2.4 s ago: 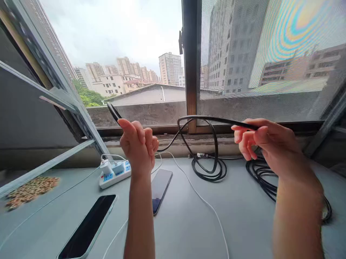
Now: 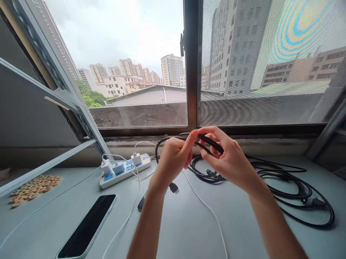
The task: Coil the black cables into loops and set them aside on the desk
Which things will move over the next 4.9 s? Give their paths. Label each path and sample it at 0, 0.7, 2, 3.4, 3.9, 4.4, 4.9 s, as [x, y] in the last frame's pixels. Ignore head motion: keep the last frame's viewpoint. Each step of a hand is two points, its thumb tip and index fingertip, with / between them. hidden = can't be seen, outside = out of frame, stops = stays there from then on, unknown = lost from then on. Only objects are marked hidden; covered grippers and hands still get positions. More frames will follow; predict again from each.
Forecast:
black HDMI cable: [192, 147] [222, 140] [233, 141] [230, 176] [236, 188] [245, 194] [235, 187]
left hand: [197, 132]/[190, 166] [195, 128]/[188, 153] [204, 141]/[205, 156] [200, 205]/[201, 198] [185, 208]/[186, 190] [222, 185]/[238, 218] [244, 200]/[271, 249]
right hand: [201, 153]/[196, 135] [238, 132]/[254, 119] [245, 132]/[256, 128] unknown

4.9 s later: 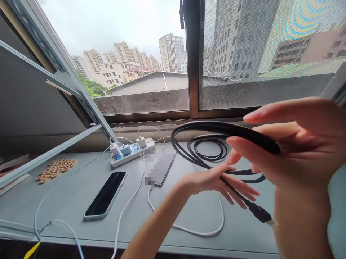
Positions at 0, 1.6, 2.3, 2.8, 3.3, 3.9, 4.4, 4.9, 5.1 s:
black HDMI cable: [227, 150] [203, 126] [207, 128] [211, 133] [209, 130] [207, 128] [203, 133] [201, 132] [206, 133]
left hand: [236, 166]/[255, 199] [188, 115]/[180, 133] [180, 108]/[178, 132] [188, 112]/[199, 126] [186, 112]/[197, 107] [193, 115]/[193, 136] [200, 123]/[199, 137] [191, 115]/[183, 137] [193, 112]/[195, 132]

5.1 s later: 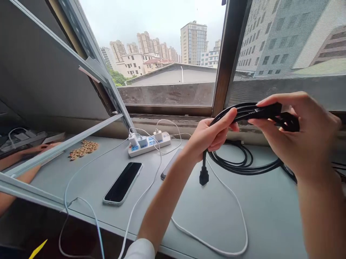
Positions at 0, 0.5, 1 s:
black HDMI cable: [251, 137] [237, 145] [229, 148]
left hand: [239, 107]/[235, 134] [226, 138]/[221, 140] [215, 140]/[214, 140]
right hand: [248, 119]/[258, 108] [239, 129]/[242, 126] [236, 138]/[237, 136]

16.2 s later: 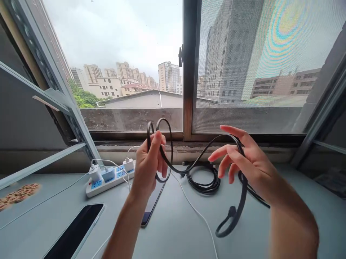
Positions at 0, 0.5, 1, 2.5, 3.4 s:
black HDMI cable: [203, 155] [202, 147] [238, 182] [216, 177] [238, 184]
left hand: [164, 132]/[165, 146] [79, 135]/[106, 141] [147, 158]/[178, 193] [186, 149]/[189, 159] [209, 171]/[209, 201]
right hand: [229, 147]/[220, 130] [284, 125]/[279, 136] [326, 147]/[283, 130] [230, 180]/[249, 150] [266, 186]/[275, 193]

